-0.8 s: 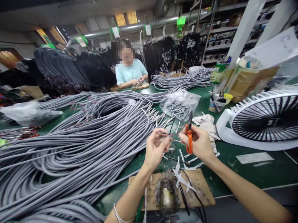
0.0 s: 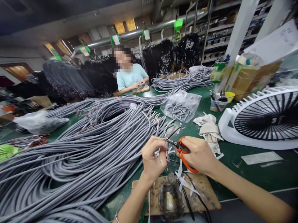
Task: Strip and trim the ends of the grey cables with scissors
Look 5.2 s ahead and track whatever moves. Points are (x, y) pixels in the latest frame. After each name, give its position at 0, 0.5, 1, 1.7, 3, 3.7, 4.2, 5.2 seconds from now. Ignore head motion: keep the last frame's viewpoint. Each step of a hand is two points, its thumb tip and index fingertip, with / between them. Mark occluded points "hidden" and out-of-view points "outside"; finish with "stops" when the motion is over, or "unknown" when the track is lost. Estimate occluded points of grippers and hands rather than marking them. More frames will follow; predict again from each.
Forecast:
orange-handled scissors: (182, 151) (187, 137) (181, 143) (185, 138) stops
grey cable: (165, 141) (161, 137) outside hidden hidden hidden hidden hidden
grey cable: hidden hidden hidden (98, 179) (179, 147) (175, 144) (168, 142) (172, 144)
left hand: (163, 147)/(167, 151) (169, 138)/(169, 136) outside (108, 177)/(108, 172) (178, 151)/(180, 153) (176, 147)/(179, 143) (170, 145)/(171, 138) (171, 146)/(172, 140)
right hand: (179, 147)/(183, 150) (186, 138)/(191, 141) (174, 149)/(175, 148) (168, 161)/(169, 162) (184, 126)/(180, 131) (175, 138)/(175, 141) (177, 142)/(175, 144) (178, 150)/(175, 153)

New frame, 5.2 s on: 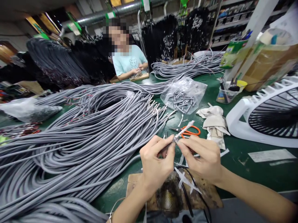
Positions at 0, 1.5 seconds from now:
grey cable: (174, 140) (167, 136)
right hand: (181, 148)/(178, 151) (181, 139)/(179, 142)

